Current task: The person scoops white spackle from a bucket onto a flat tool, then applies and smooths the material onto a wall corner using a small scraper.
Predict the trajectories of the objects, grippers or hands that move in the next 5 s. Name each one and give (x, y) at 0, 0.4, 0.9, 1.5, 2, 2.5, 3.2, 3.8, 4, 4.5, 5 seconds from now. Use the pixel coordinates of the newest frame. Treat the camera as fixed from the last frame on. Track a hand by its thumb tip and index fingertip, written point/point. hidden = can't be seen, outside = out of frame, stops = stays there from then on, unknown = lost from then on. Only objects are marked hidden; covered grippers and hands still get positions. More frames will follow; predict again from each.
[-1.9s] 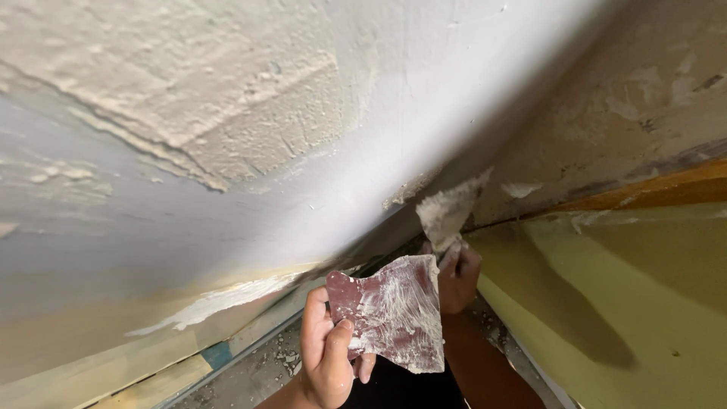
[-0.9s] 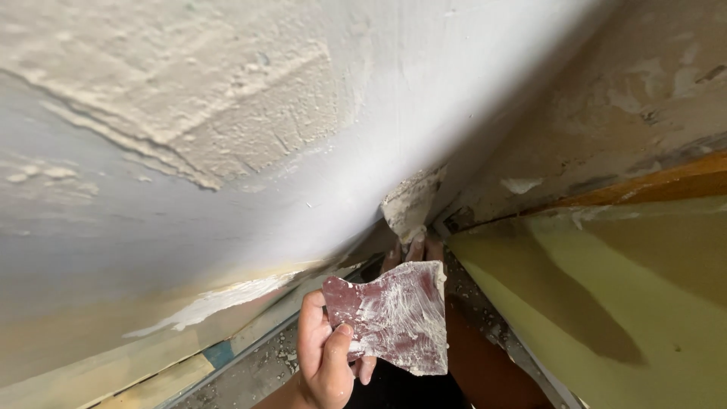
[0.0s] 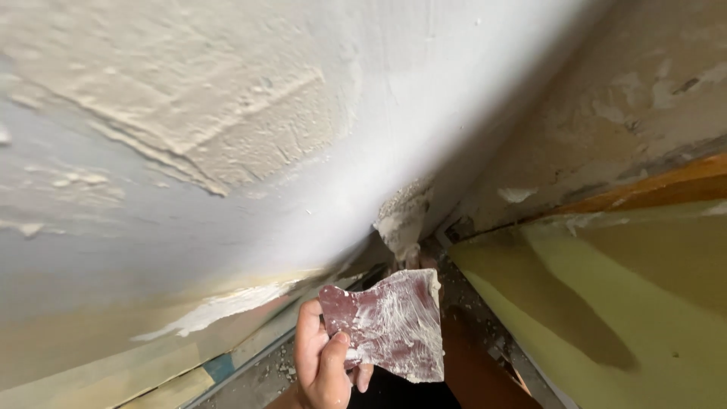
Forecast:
maroon plastic spreader: (389, 324) (384, 322) (371, 315) (377, 324) (376, 314) (407, 291) (393, 317) (379, 317) (374, 315) (373, 310) (383, 316)
metal putty knife with dark handle: (403, 233) (401, 228) (407, 236) (445, 314) (508, 319) (473, 340) (507, 303) (430, 209) (434, 222) (431, 231) (431, 235)
left hand: (340, 333)/(345, 302) (336, 334)/(341, 300) (324, 325)/(329, 295) (332, 326)/(342, 290) (324, 323)/(331, 290) (377, 335)/(367, 304) (350, 332)/(353, 302) (337, 326)/(341, 301) (332, 325)/(337, 297) (331, 320)/(332, 293) (336, 321)/(344, 296)
right hand: (387, 262)/(390, 252) (394, 258)/(398, 248) (414, 270)/(417, 256) (474, 332)/(476, 318) (510, 362)/(493, 331) (506, 379)/(492, 395) (518, 343)/(513, 320) (438, 237)/(450, 232) (427, 253)/(443, 243) (431, 263)/(440, 253) (415, 259)/(423, 248)

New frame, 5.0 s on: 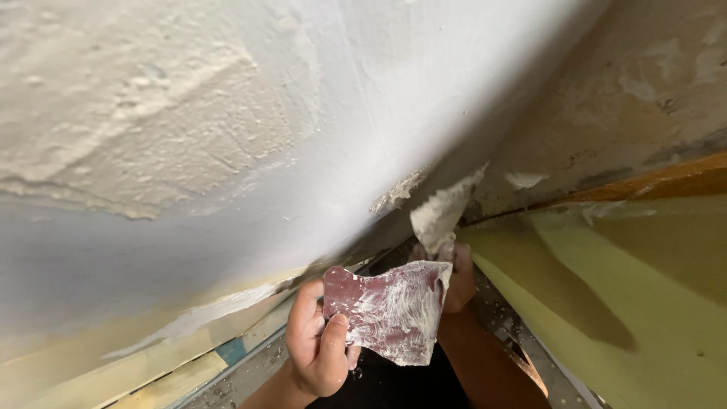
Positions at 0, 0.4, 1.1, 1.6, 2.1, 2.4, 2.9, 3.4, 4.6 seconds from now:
maroon plastic spreader: (389, 310) (391, 312) (382, 302) (393, 295) (380, 291) (378, 295) (370, 296) (363, 306) (385, 302)
metal putty knife with dark handle: (441, 223) (431, 216) (417, 213) (428, 208) (444, 194) (417, 204) (422, 209) (429, 195) (441, 290)
left hand: (339, 315)/(347, 288) (340, 317)/(349, 290) (331, 310)/(338, 280) (337, 297)/(349, 270) (328, 291)/(339, 262) (327, 294)/(339, 268) (318, 293)/(332, 271) (313, 303)/(327, 282) (346, 294)/(357, 261)
right hand: (423, 249)/(432, 236) (409, 252)/(419, 238) (393, 263)/(403, 245) (406, 258)/(417, 241) (415, 234)/(425, 218) (393, 260)/(404, 241) (398, 255)/(409, 237) (404, 243)/(416, 226) (475, 323)/(484, 295)

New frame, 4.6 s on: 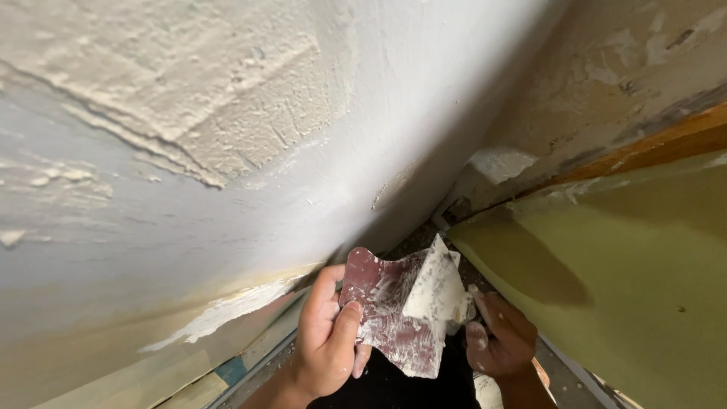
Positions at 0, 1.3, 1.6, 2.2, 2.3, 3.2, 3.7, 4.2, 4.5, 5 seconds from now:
maroon plastic spreader: (392, 307) (422, 281) (419, 290) (385, 313) (381, 314) (373, 314) (372, 312) (378, 303) (378, 298) (376, 305)
metal putty knife with dark handle: (443, 292) (483, 336) (459, 329) (477, 241) (446, 226) (419, 208) (430, 212) (421, 198) (426, 192) (420, 209)
left hand: (355, 302)/(362, 269) (394, 320)/(388, 293) (395, 332)/(392, 305) (345, 327)/(346, 299) (341, 327)/(341, 298) (329, 325)/(334, 300) (328, 324)/(330, 295) (331, 315)/(335, 286) (332, 308)/(337, 281) (331, 315)/(335, 287)
right hand: (478, 321)/(483, 293) (527, 370)/(516, 363) (507, 363)/(491, 354) (486, 271)/(496, 248) (463, 262)/(474, 234) (421, 242)/(435, 225) (427, 242)/(439, 232) (432, 228)/(442, 219) (436, 225)/(443, 216) (435, 236)/(443, 227)

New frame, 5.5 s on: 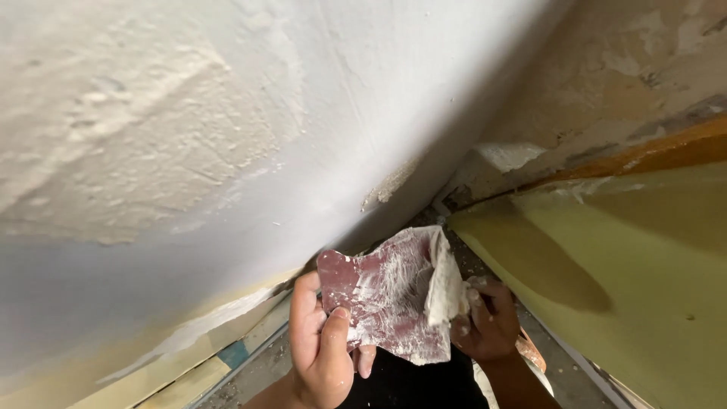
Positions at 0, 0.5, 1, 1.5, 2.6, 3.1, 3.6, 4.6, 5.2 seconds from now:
maroon plastic spreader: (386, 294) (398, 289) (399, 283) (398, 283) (393, 297) (369, 309) stops
metal putty knife with dark handle: (449, 290) (495, 287) (490, 311) (482, 334) (513, 295) (433, 194) (422, 200) (418, 223) (477, 271)
left hand: (342, 312)/(344, 274) (349, 306)/(350, 264) (348, 311)/(345, 273) (353, 308)/(354, 270) (352, 316)/(352, 286) (328, 327)/(324, 300) (324, 323)/(327, 299) (321, 325)/(324, 299) (326, 318)/(332, 290)
right hand: (465, 311)/(473, 285) (503, 307)/(510, 287) (507, 323)/(514, 307) (541, 344)/(520, 360) (526, 313)/(536, 300) (438, 231)/(455, 219) (426, 234)/(441, 224) (431, 255)/(444, 244) (459, 288)/(472, 265)

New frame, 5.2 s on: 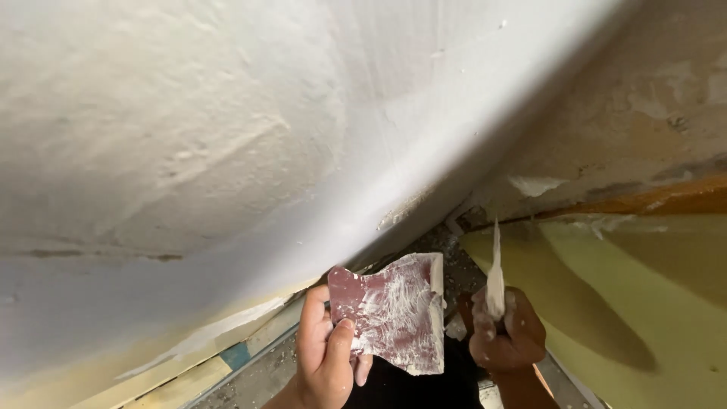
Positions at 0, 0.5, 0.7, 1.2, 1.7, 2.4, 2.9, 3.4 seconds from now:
maroon plastic spreader: (391, 311) (403, 312) (408, 304) (414, 280) (403, 304) (377, 331) stops
metal putty knife with dark handle: (496, 284) (479, 306) (526, 309) (473, 335) (487, 334) (449, 214) (444, 212) (445, 223)
left hand: (347, 319)/(354, 292) (355, 314)/(367, 285) (360, 311)/(370, 282) (381, 314)/(380, 289) (362, 319)/(368, 292) (332, 330)/(342, 309) stops
right hand: (477, 299)/(492, 278) (504, 328)/(509, 310) (535, 339)/(538, 315) (529, 377)/(510, 349) (524, 369)/(521, 347) (447, 254)/(466, 242) (448, 254)/(464, 242) (450, 263)/(467, 251)

